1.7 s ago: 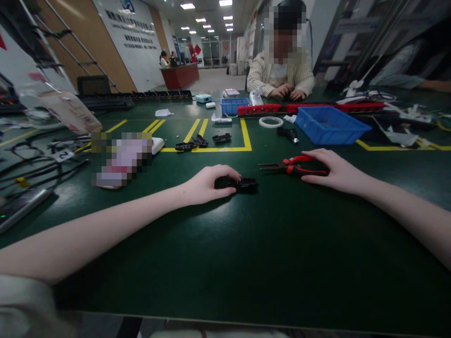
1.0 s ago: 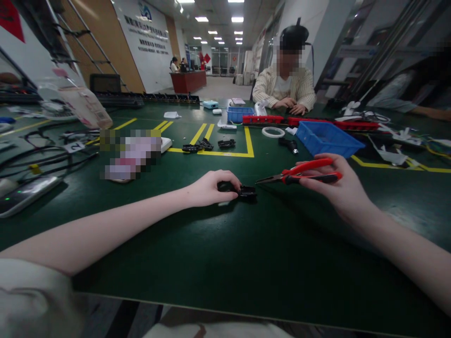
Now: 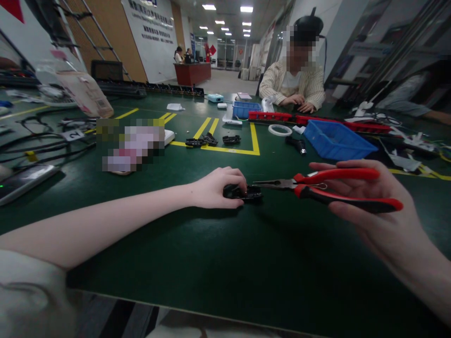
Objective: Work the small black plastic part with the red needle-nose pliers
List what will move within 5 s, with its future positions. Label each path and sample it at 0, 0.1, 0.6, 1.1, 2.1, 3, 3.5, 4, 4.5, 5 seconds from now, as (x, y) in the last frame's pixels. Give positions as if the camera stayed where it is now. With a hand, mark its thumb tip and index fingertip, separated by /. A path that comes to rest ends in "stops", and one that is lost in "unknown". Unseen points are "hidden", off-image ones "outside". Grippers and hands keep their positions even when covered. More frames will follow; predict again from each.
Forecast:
red needle-nose pliers: (314, 188) (306, 189) (297, 193) (293, 194) (299, 188) (296, 189) (301, 198) (298, 194) stops
right hand: (320, 204)/(337, 170) (314, 204)/(331, 172) (307, 205)/(322, 175) (302, 205)/(317, 178) (314, 184)/(319, 172) (311, 182)/(312, 175) (316, 198)/(326, 177) (313, 184)/(315, 174) (312, 182)/(312, 176) (314, 186)/(316, 174)

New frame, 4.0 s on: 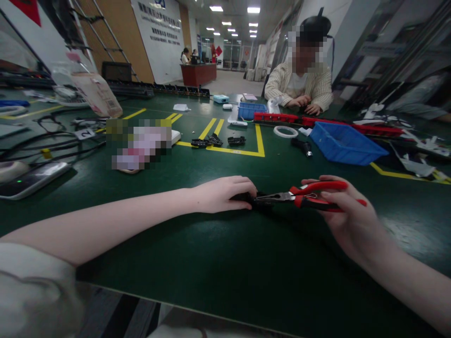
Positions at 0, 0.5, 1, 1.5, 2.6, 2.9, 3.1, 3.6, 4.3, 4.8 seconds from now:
left hand: (248, 208)/(254, 201) (249, 208)/(253, 200) (249, 206)/(255, 198) (251, 213)/(257, 192) (253, 210)/(245, 200) (254, 211)/(245, 200) (253, 210)/(249, 197) (253, 211)/(247, 200) (249, 210)/(250, 196) (251, 213)/(250, 197)

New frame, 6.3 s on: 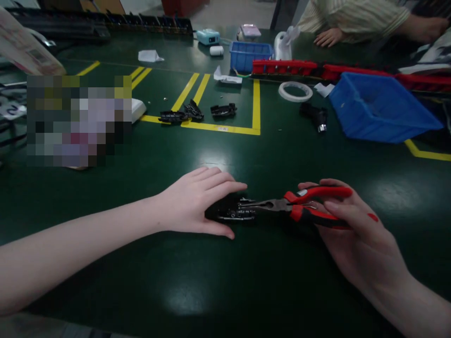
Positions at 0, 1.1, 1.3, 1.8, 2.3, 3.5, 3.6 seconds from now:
red needle-nose pliers: (303, 206) (309, 215) (311, 213) (309, 212) (309, 212) (320, 180) (320, 181)
small black plastic part: (233, 210) (235, 211) (235, 211) (235, 212) (235, 213) (240, 219) (241, 222)
left hand: (235, 236)/(246, 190) (238, 221)/(241, 203) (239, 221)/(240, 204) (240, 222)/(239, 203) (241, 225)/(238, 204) (234, 225)/(241, 207) (234, 227)/(241, 210)
right hand: (325, 197)/(322, 182) (320, 202)/(316, 188) (327, 200)/(317, 187) (328, 199)/(318, 187) (325, 203)/(319, 188) (334, 176)/(347, 157) (331, 182)/(350, 154)

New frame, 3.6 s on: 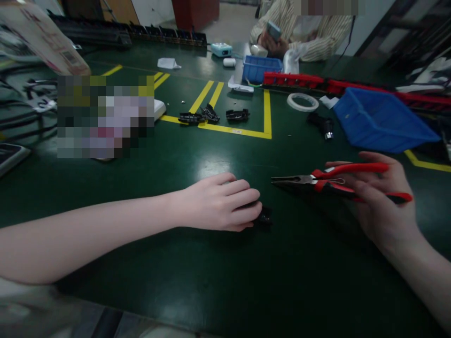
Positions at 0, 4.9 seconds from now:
red needle-nose pliers: (331, 181) (319, 207)
small black plastic part: (259, 216) (251, 203)
right hand: (343, 182)/(359, 157) (317, 199)/(316, 195)

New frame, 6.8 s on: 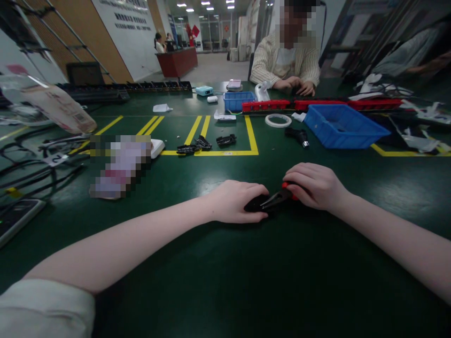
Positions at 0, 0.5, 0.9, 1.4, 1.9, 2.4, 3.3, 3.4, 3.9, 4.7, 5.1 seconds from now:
red needle-nose pliers: (285, 193) (285, 193) (287, 191) (292, 179) (299, 180) (306, 184) (318, 186) (316, 191) (313, 196) (310, 200) (314, 200)
left hand: (265, 217)/(265, 200) (267, 215)/(267, 198) (269, 213)/(268, 198) (269, 211)/(266, 196) (268, 208)/(263, 194) (268, 207)/(271, 181) (268, 209)/(268, 190) (268, 209)/(268, 192) stops
right hand: (287, 185)/(283, 185) (286, 185)/(285, 187) (288, 183)/(286, 184) (292, 172)/(293, 176) (296, 190)/(292, 165) (303, 193)/(309, 171) (316, 195)/(317, 164) (316, 199)/(316, 166) (313, 207)/(313, 182) (308, 209)/(311, 188) (310, 209)/(316, 187)

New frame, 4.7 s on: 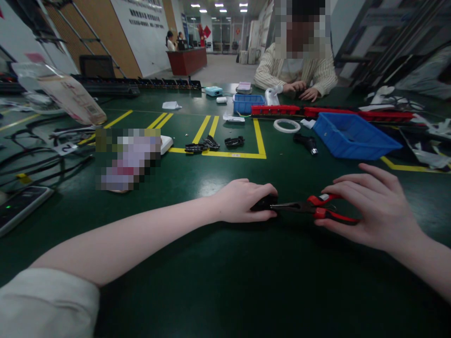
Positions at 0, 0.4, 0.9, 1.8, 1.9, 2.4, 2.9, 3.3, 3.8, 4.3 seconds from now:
right hand: (316, 218)/(321, 196) (319, 217)/(325, 195) (321, 215)/(327, 191) (316, 219)/(322, 196) (317, 219)/(323, 197) (322, 220)/(330, 196) (322, 221)/(325, 196) (317, 221)/(317, 202) stops

